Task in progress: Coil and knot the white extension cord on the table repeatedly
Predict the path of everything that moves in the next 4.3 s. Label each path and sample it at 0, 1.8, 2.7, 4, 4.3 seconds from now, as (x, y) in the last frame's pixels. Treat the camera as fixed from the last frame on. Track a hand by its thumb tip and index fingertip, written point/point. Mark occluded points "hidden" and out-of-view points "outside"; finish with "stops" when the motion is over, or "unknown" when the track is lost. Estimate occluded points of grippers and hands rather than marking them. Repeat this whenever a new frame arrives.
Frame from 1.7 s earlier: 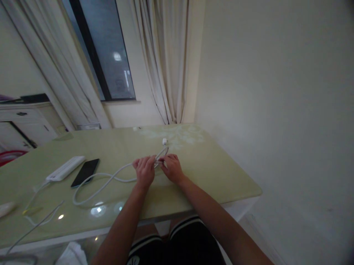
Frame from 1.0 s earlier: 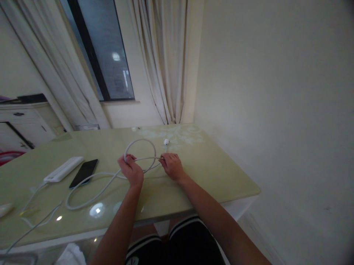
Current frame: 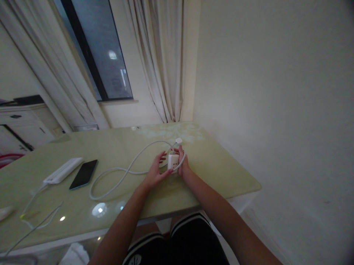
white extension cord with small socket block and plug: (155, 159) (153, 162) (151, 161) (176, 148) (167, 160)
left hand: (171, 169)/(168, 154) (147, 153)/(148, 153) (159, 158)/(162, 157) (136, 160)/(134, 162) (142, 160)/(142, 161)

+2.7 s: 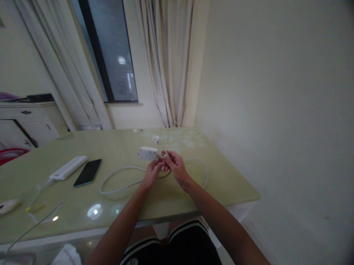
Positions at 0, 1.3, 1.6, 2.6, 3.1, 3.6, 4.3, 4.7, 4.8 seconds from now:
white extension cord with small socket block and plug: (154, 163) (179, 153) (169, 164) (172, 161) (170, 151) (170, 155) (176, 156) (177, 162) (177, 163)
left hand: (162, 161)/(164, 161) (139, 162)/(137, 163) (145, 163)/(144, 164) (158, 222)/(160, 214) (152, 161)/(150, 165) (163, 163)/(158, 165) (172, 146)/(172, 150) stops
right hand: (164, 158)/(161, 153) (211, 121)/(215, 122) (200, 156)/(196, 157) (203, 165)/(202, 164) (193, 154)/(191, 154) (189, 159)/(185, 155) (183, 152)/(182, 149) (179, 151)/(178, 151) (179, 154)/(177, 153)

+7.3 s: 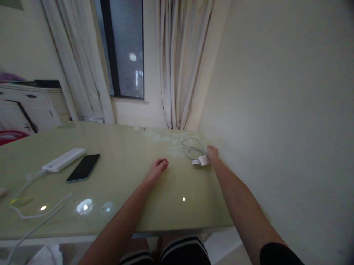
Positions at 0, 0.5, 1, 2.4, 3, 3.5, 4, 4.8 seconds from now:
white extension cord with small socket block and plug: (196, 152) (201, 155) (201, 155) (201, 155) (197, 155) (197, 155) (186, 150) (178, 174)
left hand: (167, 160)/(166, 160) (162, 160)/(158, 172) (165, 162)/(166, 171) (166, 163)/(164, 176) (167, 164)/(166, 175) (167, 163)/(166, 174) (168, 163)/(166, 174) (173, 163)/(168, 154)
right hand: (207, 144)/(206, 146) (162, 174)/(162, 173) (176, 163)/(175, 166) (192, 153)/(189, 153) (202, 158)/(205, 157) (202, 154)/(204, 153) (181, 137)/(188, 140) (169, 157)/(172, 161)

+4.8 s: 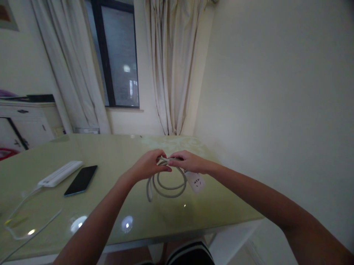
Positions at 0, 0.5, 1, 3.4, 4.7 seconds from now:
white extension cord with small socket block and plug: (175, 177) (176, 170) (173, 166) (172, 147) (170, 168)
left hand: (170, 167)/(166, 159) (160, 162)/(162, 162) (153, 168)/(146, 169) (109, 144)/(102, 145) (157, 167)/(160, 165)
right hand: (167, 162)/(169, 166) (173, 157)/(180, 161) (186, 148)/(190, 153) (211, 143)/(211, 148) (214, 155)/(207, 148)

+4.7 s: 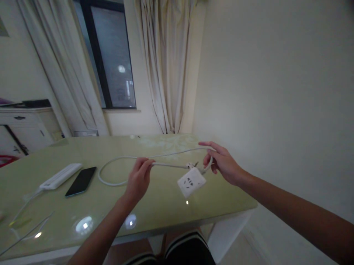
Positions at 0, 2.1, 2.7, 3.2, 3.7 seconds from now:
white extension cord with small socket block and plug: (163, 164) (163, 142) (164, 156) (163, 156) (161, 158)
left hand: (151, 164)/(155, 162) (152, 146)/(150, 158) (170, 168)/(167, 180) (170, 168)/(163, 158) (170, 170)/(171, 161)
right hand: (205, 150)/(199, 144) (195, 140)/(192, 149) (173, 159)/(171, 167) (168, 162)/(164, 168) unknown

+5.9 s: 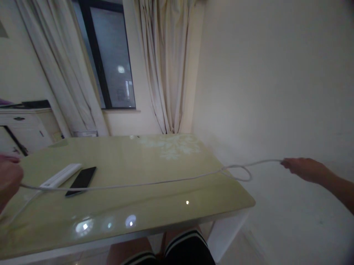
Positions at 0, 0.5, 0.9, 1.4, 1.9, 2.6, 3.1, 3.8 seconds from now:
white extension cord with small socket block and plug: hidden (150, 163) (165, 156) (164, 161) (159, 164) (158, 166) (159, 163) (161, 166)

